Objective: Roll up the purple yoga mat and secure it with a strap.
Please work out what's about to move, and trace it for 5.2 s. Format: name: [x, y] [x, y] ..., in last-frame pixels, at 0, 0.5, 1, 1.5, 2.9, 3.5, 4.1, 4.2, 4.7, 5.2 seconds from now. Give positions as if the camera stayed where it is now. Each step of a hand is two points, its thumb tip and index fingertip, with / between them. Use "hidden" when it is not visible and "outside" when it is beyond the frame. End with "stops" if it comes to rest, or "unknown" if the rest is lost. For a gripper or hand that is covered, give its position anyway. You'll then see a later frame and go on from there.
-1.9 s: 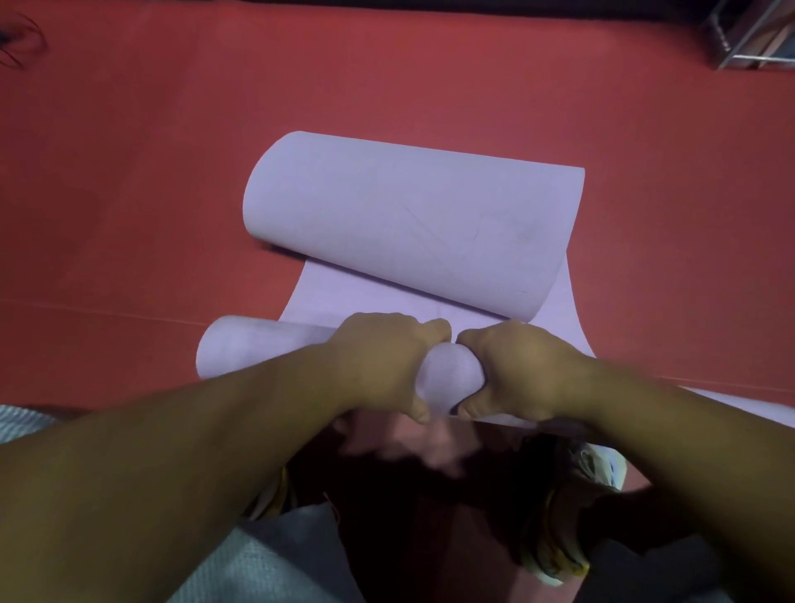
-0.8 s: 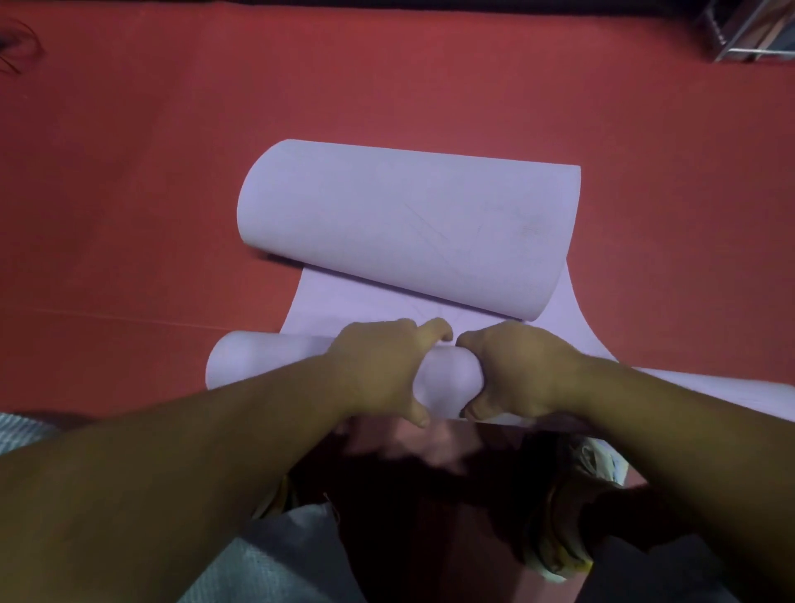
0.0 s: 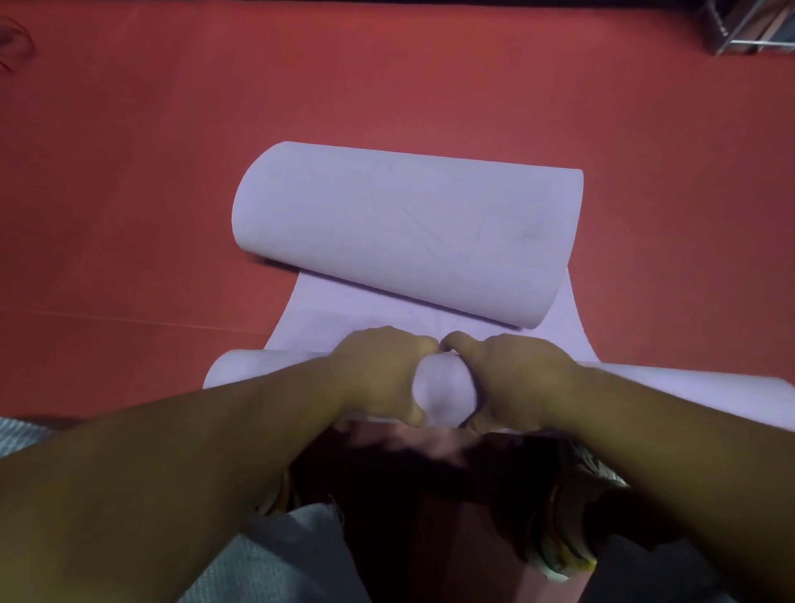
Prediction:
purple yoga mat: [429, 302] [430, 308] [434, 309] [434, 306] [431, 301] [420, 298] [415, 296] [416, 298] [417, 300] [415, 319]
left hand: [429, 422]/[440, 363] [436, 418]/[434, 356] [450, 421]/[452, 353] [439, 424]/[450, 352] [434, 414]/[440, 349] [431, 406]/[430, 343] [419, 415]/[428, 347] [416, 422]/[437, 332] [416, 422]/[440, 335] [413, 441]/[425, 373]
right hand: [467, 428]/[451, 358] [463, 424]/[460, 360] [479, 426]/[475, 372] [474, 424]/[471, 370] [453, 419]/[450, 339] [444, 409]/[445, 331] [451, 416]/[443, 347] [456, 415]/[445, 350] [457, 414]/[447, 347] [455, 446]/[442, 373]

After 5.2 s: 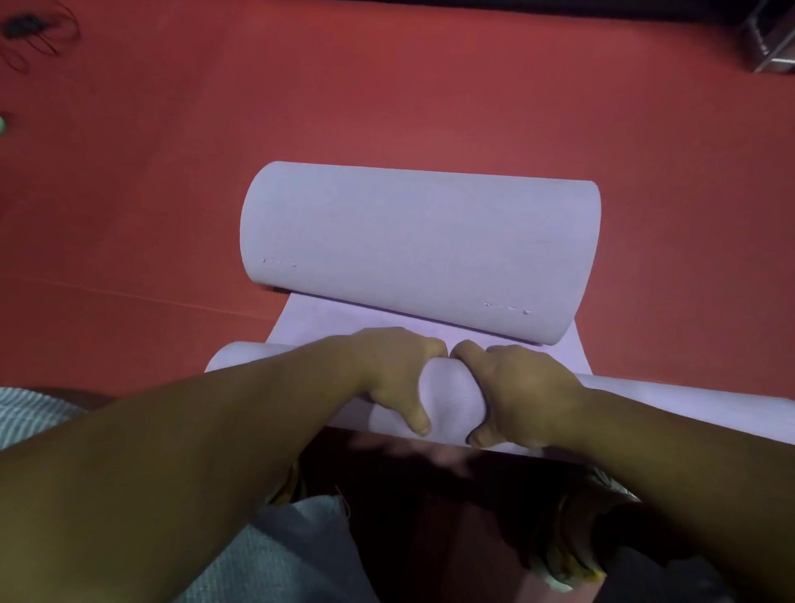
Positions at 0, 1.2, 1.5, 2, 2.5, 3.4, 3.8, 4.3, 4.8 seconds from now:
purple yoga mat: [437, 313] [426, 346] [428, 349] [430, 348] [433, 352] [429, 282] [427, 262] [433, 264] [434, 258]
left hand: [428, 434]/[442, 368] [398, 481]/[435, 410] [404, 456]/[422, 404] [396, 464]/[427, 396] [404, 434]/[415, 391] [411, 414]/[419, 364] [417, 389]/[424, 346] [427, 348]/[421, 330] [408, 336]/[426, 307]
right hand: [470, 442]/[461, 369] [464, 476]/[430, 419] [457, 464]/[446, 407] [458, 457]/[436, 411] [454, 463]/[438, 379] [448, 303]/[456, 280] [450, 396]/[453, 349] [470, 356]/[462, 334] [478, 362]/[474, 333]

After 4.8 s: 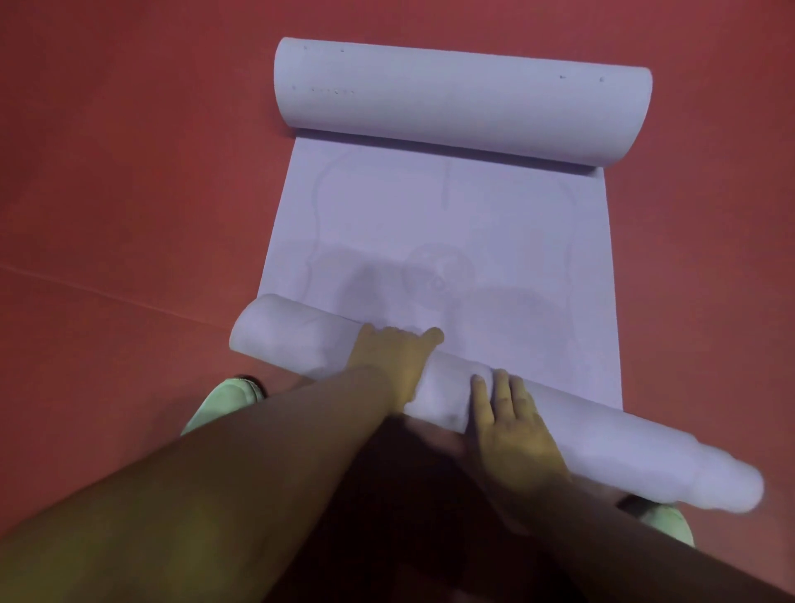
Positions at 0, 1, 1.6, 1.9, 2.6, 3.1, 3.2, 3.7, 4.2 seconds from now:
purple yoga mat: [447, 274] [461, 232] [465, 205] [460, 214] [485, 324] [496, 308] [488, 308] [497, 256] [501, 261]
left hand: [401, 381]/[430, 340] [429, 332]/[456, 266] [419, 300]/[451, 231] [427, 310]/[448, 255] [431, 377]/[473, 330] [435, 358]/[488, 301] [437, 358]/[478, 321] [453, 336]/[495, 264] [455, 341]/[492, 261]
right hand: [493, 428]/[490, 382] [467, 368]/[490, 284] [482, 317]/[487, 240] [492, 324]/[483, 249] [521, 407]/[509, 329] [524, 444]/[526, 341] [535, 426]/[527, 316] [537, 326]/[544, 277] [519, 365]/[529, 272]

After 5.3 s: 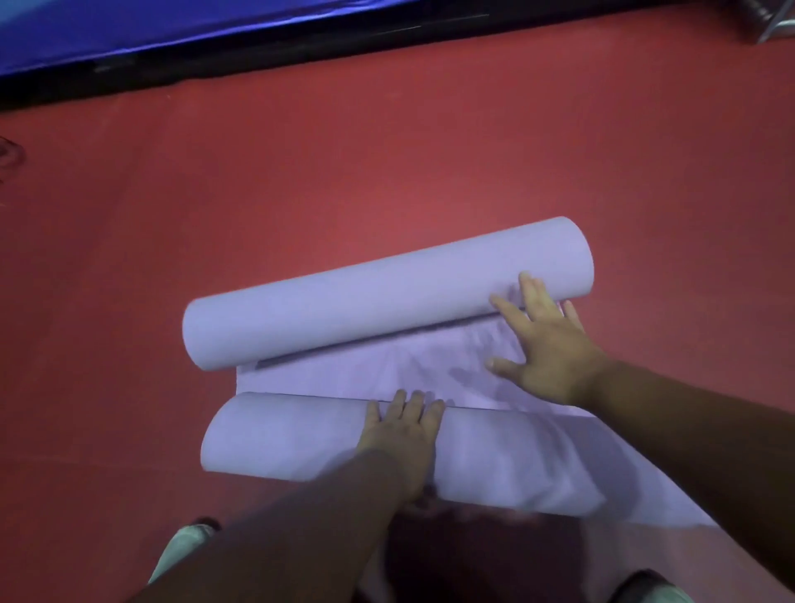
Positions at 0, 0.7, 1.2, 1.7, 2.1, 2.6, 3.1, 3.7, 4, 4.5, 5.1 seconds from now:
purple yoga mat: [429, 373] [429, 370] [439, 396] [432, 367] [440, 404] [436, 408] [432, 398] [435, 404] [432, 397] [438, 378] [449, 356]
left hand: [422, 477]/[437, 390] [413, 449]/[411, 349] [404, 489]/[431, 396] [417, 407]/[410, 347] [408, 485]/[414, 384] [417, 460]/[426, 376] [418, 457]/[422, 380] [422, 450]/[427, 374] [421, 431]/[412, 363] [438, 370]/[414, 342] [393, 364]/[389, 330]
right hand: [481, 364]/[491, 298] [501, 451]/[478, 361] [470, 361]/[478, 293] [475, 454]/[476, 361] [486, 490]/[466, 386] [459, 381]/[461, 316] [457, 340]/[437, 289] [414, 346]/[383, 301] [421, 344]/[405, 313] [478, 427]/[463, 368] [504, 331]/[496, 323]

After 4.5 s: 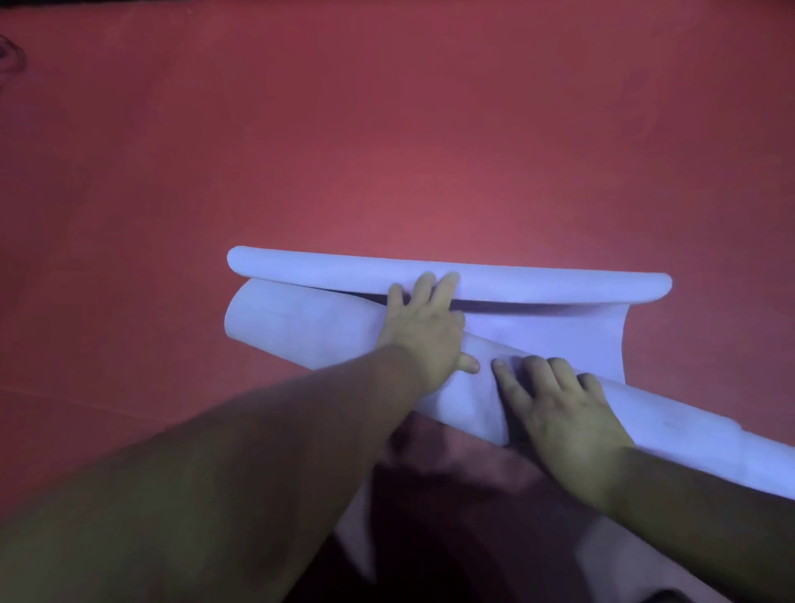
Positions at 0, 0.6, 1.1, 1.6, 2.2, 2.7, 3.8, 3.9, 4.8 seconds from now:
purple yoga mat: [478, 367] [497, 346] [490, 337] [483, 342] [505, 339] [490, 345] hidden hidden hidden
left hand: [480, 359]/[453, 323] [430, 346]/[427, 306] [425, 298]/[395, 264] [380, 327]/[369, 285] [455, 378]/[490, 274] [441, 386]/[451, 292] unknown
right hand: [519, 426]/[509, 359] [568, 327]/[561, 316] [577, 359]/[545, 334] [563, 381]/[558, 360] [578, 365]/[561, 328] [563, 380]/[529, 398] unknown

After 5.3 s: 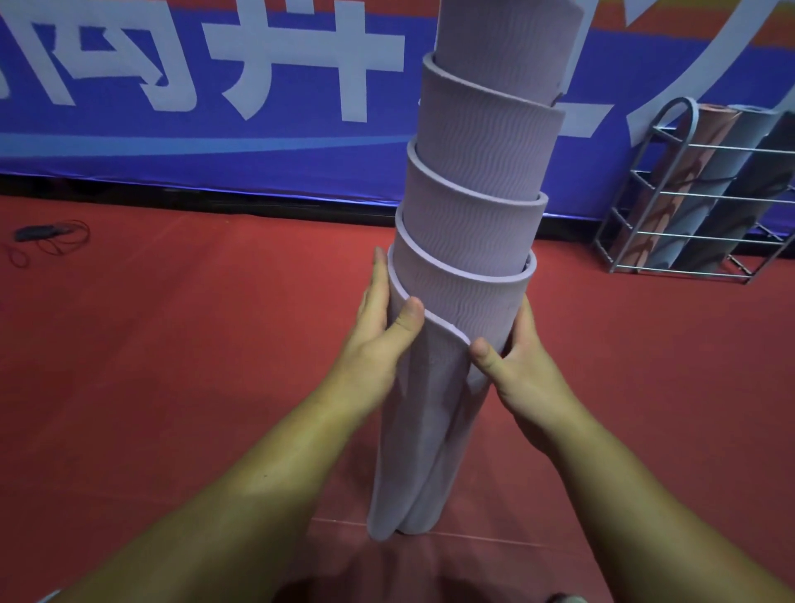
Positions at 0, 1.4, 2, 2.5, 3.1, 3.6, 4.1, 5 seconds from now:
purple yoga mat: [460, 286] [426, 291] [426, 288] [410, 280] [416, 269] [414, 266] [397, 276] [407, 301]
left hand: [432, 297]/[381, 247] [427, 312]/[365, 247] [414, 294]/[376, 252] [385, 272]/[360, 240] [401, 279]/[370, 252] [414, 292]/[362, 253] [395, 304]/[349, 260] [421, 217]/[391, 143]
right hand: [459, 343]/[493, 271] [406, 341]/[471, 262] [452, 290]/[489, 256] [424, 296]/[468, 254] [413, 296]/[465, 246] [434, 284]/[465, 252] [448, 276]/[438, 267] [410, 238]/[463, 166]

